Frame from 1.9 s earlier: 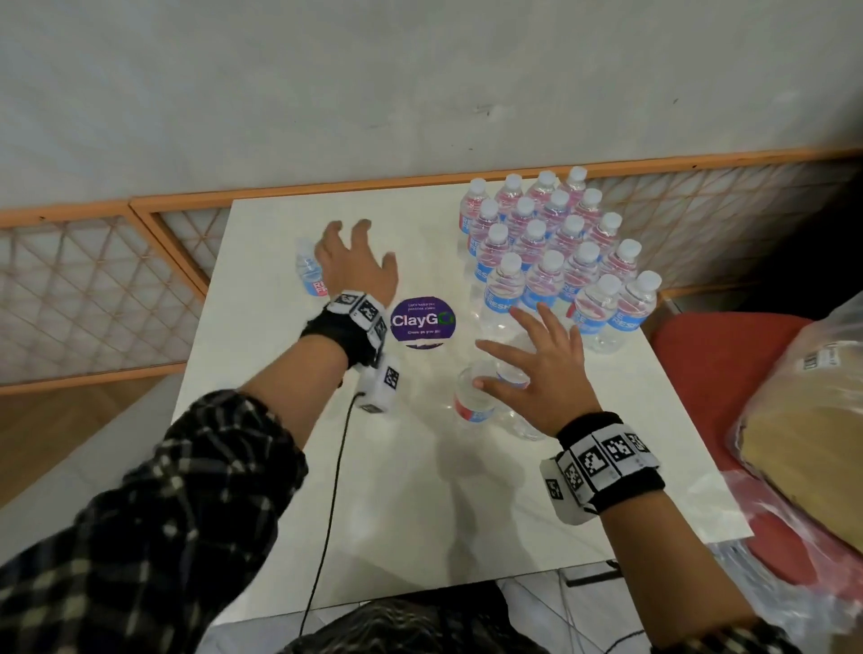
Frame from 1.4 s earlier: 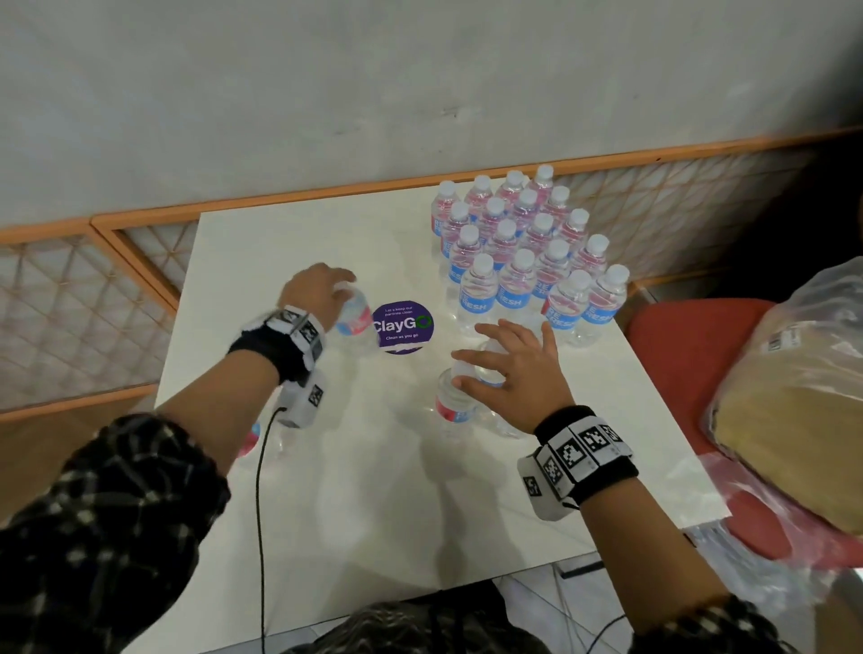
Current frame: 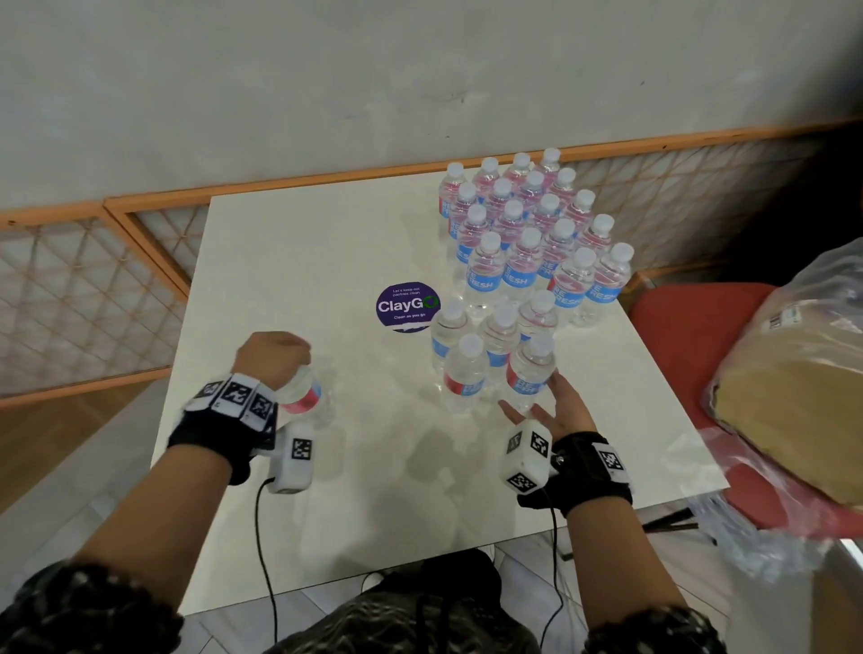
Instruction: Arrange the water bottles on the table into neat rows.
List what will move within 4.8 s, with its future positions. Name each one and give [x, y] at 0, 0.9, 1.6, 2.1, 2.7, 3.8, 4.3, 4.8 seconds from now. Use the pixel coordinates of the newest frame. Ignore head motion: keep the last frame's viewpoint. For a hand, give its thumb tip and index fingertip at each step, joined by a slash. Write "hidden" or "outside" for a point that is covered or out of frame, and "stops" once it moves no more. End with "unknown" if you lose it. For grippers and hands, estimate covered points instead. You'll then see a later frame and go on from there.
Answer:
small clear water bottle: [499, 340] [499, 340] [499, 340] [499, 340] [499, 340] [499, 340] [503, 326] [504, 312]
small clear water bottle: [537, 320] [537, 320] [533, 301] [541, 303] [546, 295] [549, 294] [550, 281] [550, 281]
small clear water bottle: [530, 369] [526, 371] [526, 371] [526, 371] [526, 371] [527, 372] [539, 343] [538, 341]
small clear water bottle: [299, 394] hidden hidden [428, 365] stops
left hand: [305, 357]/[309, 351] [486, 307]/[474, 300] [505, 290]/[500, 274] [534, 288]/[534, 266] [550, 277]/[540, 262] [543, 284]/[525, 253] [504, 304]/[498, 287] [511, 285]/[481, 277]
right hand: [533, 365]/[513, 378] [544, 327]/[551, 294] [533, 312]/[548, 288] [534, 337]/[538, 326] [541, 342]/[545, 327] [517, 407]/[515, 361] [520, 371]/[534, 338] [518, 367]/[533, 336]

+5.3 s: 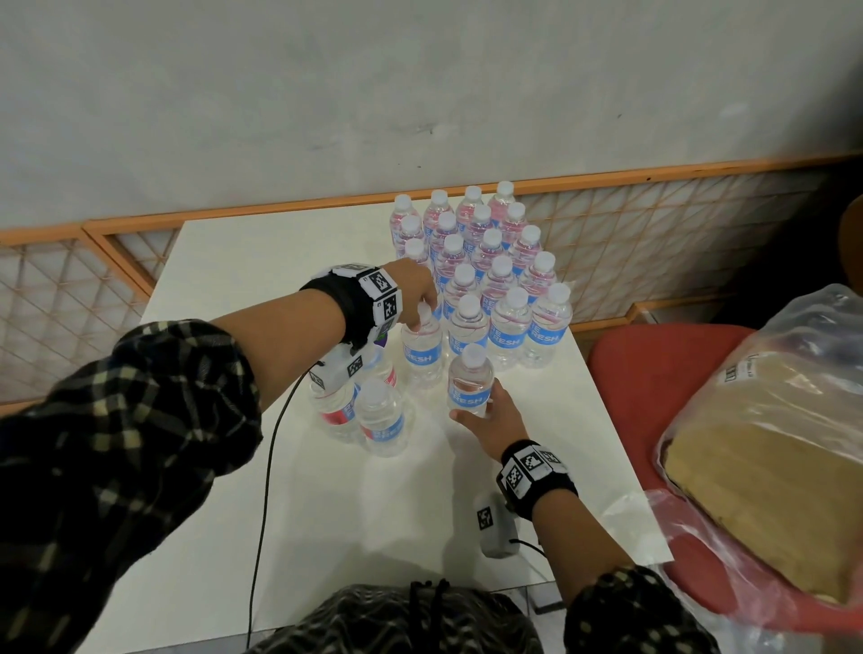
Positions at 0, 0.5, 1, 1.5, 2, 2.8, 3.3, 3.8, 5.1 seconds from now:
small clear water bottle: [378, 369] [378, 369] [375, 370] [430, 379] [498, 372] [522, 369] stops
small clear water bottle: [422, 345] [430, 340] [427, 321] stops
small clear water bottle: [469, 383] [469, 383] [470, 382] [500, 380] [550, 369] [566, 366] [562, 359] stops
left hand: [420, 323]/[433, 301] [428, 319]/[440, 298] [378, 357]/[366, 336] [436, 354]/[433, 344] [509, 349]/[514, 331] [536, 362]/[531, 333] [531, 360]/[518, 335] [520, 356]/[519, 329] [540, 355]/[522, 330]
right hand: [450, 411]/[474, 375] [451, 409]/[477, 375] [451, 411]/[477, 375] [483, 409]/[512, 375] [522, 391]/[555, 373] [540, 401]/[573, 375] [541, 396]/[568, 370] [543, 391]/[569, 368] [541, 388]/[563, 366]

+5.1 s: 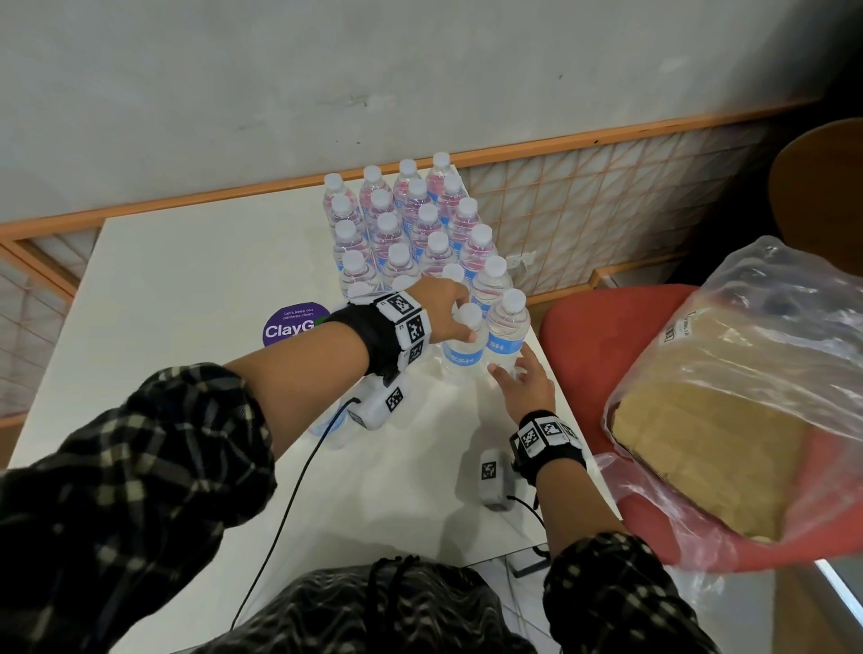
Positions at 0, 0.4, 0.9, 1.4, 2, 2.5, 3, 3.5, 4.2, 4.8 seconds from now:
small clear water bottle: [330, 423] [330, 423] [330, 423] [330, 423] [324, 423] [410, 405] [429, 387] [427, 384] [421, 373] [420, 364]
small clear water bottle: hidden hidden hidden hidden hidden hidden [270, 406] [345, 399] [375, 367] [376, 365]
left hand: [478, 333]/[460, 308] [468, 341]/[456, 301] [468, 341]/[454, 309] [469, 342]/[452, 311] [328, 425]/[352, 380] [415, 402]/[409, 369] [278, 409]/[278, 360] [349, 412]/[362, 340] [374, 375]/[361, 331] [389, 382]/[362, 339]
right hand: [490, 364]/[511, 340] [490, 364]/[512, 340] [495, 364]/[515, 341] [497, 367]/[519, 341] [477, 398]/[485, 394] [382, 425]/[419, 401] [404, 418]/[449, 392] [407, 419]/[450, 389] [412, 410]/[446, 383] [412, 395]/[446, 380]

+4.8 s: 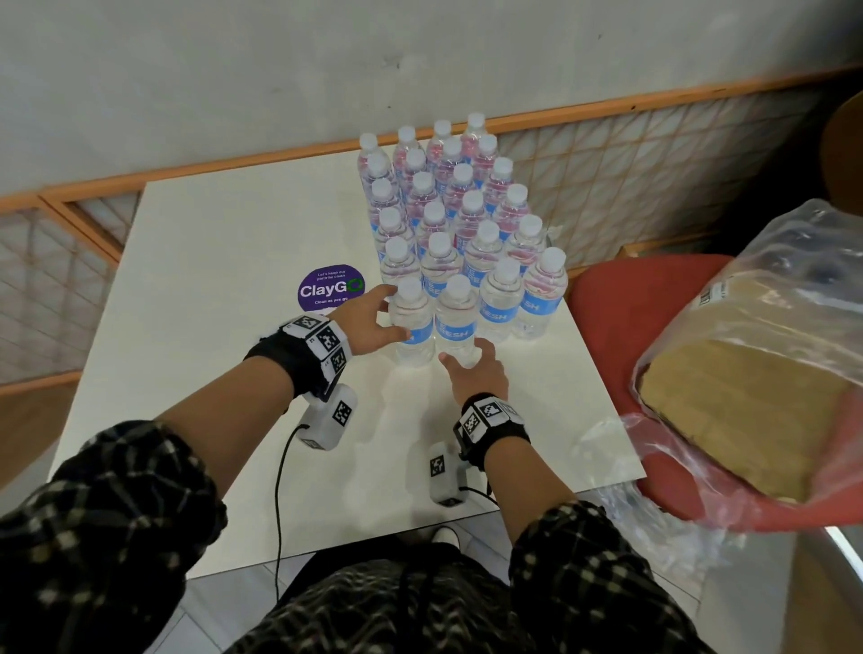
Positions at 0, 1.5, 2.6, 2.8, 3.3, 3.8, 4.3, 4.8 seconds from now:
left hand: [425, 334]/[397, 296] [432, 331]/[386, 279] [426, 333]/[371, 260] [453, 325]/[435, 247] [462, 306]/[469, 260] [497, 285]/[505, 240] [497, 273]/[508, 247] [492, 291]/[495, 240]
right hand: [443, 352]/[475, 341] [458, 341]/[550, 311] [449, 340]/[493, 331] [466, 339]/[512, 326] [464, 338]/[506, 323] [533, 292]/[565, 263] [537, 274]/[544, 244] [536, 275]/[545, 235]

